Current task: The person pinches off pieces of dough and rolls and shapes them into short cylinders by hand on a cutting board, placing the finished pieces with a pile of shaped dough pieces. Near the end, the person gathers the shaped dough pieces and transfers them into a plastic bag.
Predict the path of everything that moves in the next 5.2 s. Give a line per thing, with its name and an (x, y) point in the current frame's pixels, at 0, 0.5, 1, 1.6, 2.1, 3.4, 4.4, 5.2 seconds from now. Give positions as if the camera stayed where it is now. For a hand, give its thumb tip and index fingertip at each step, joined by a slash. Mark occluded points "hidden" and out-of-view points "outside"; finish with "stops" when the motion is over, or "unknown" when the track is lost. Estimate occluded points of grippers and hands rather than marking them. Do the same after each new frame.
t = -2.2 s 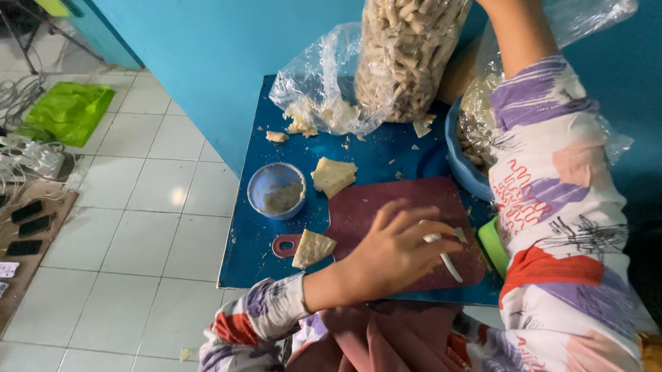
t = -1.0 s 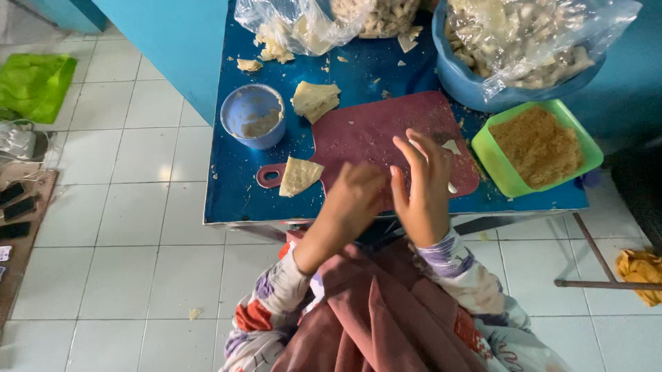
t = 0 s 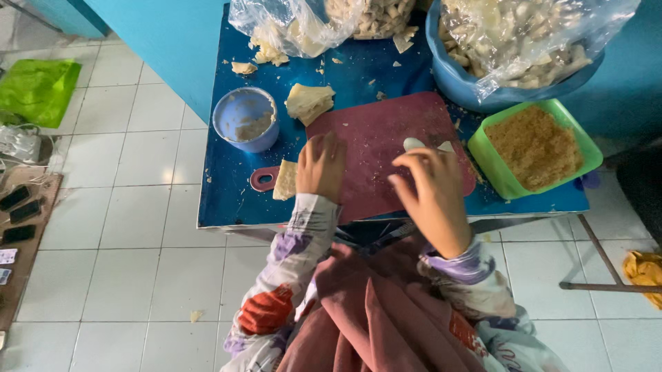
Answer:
white plastic spoon: (416, 148) (424, 153) (351, 109) (352, 116) stops
stack of triangular dough wrappers: (286, 180) (297, 175) (299, 175) (344, 213) (383, 201) (427, 93) (381, 158) (322, 166)
left hand: (339, 155)/(340, 139) (296, 184)/(278, 164) (305, 181)/(287, 160) (326, 210)/(323, 187) (321, 206)/(331, 184) (340, 214)/(352, 200) (332, 194)/(332, 169) (322, 178)/(317, 161)
right hand: (393, 182)/(399, 166) (431, 168)/(440, 150) (363, 120)/(369, 109) (354, 208)/(350, 197) (402, 187)/(397, 180) (435, 111)/(432, 105) (393, 156)/(387, 146) (384, 149)/(373, 135)

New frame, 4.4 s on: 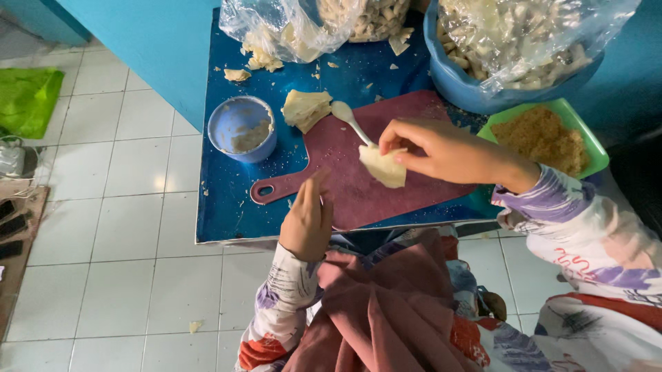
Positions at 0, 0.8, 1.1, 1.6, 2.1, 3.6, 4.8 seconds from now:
white plastic spoon: (351, 121) (351, 121) (351, 121) (351, 121) (351, 121) (385, 144) (403, 148)
stack of triangular dough wrappers: (384, 165) (322, 174) (321, 172) (322, 172) (312, 175) stops
left hand: (333, 201)/(332, 176) (321, 185)/(316, 168) (331, 187)/(324, 175) (327, 178)/(321, 174) (280, 161)/(269, 149) (394, 208)/(389, 182) (392, 208)/(390, 182)
right hand: (395, 161)/(388, 151) (384, 154)/(373, 140) (374, 169)/(365, 161) (359, 188)/(344, 173) (345, 196)/(330, 177) (405, 152)/(405, 145) (426, 164)/(404, 151)

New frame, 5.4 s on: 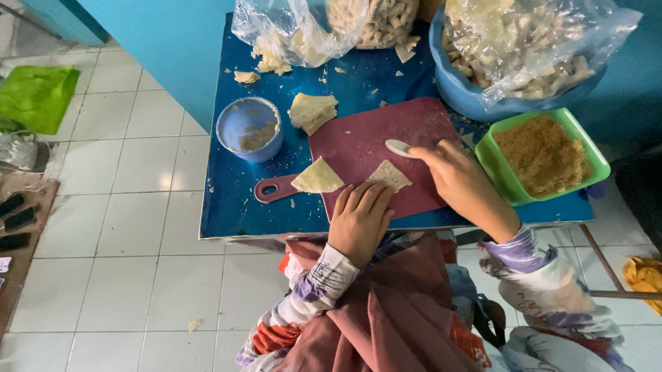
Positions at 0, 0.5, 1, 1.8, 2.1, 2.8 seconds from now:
white plastic spoon: (402, 149) (402, 151) (395, 166) (415, 145) (418, 152) (418, 152)
left hand: (393, 211)/(391, 186) (393, 211)/(392, 186) (393, 212)/(392, 187) (391, 213)/(392, 189) (386, 214)/(391, 190) (368, 190)/(363, 187)
right hand: (435, 165)/(414, 150) (426, 167)/(415, 153) (423, 184)/(392, 167) (448, 185)/(429, 159) (529, 150)/(534, 142) (508, 164)/(507, 155)

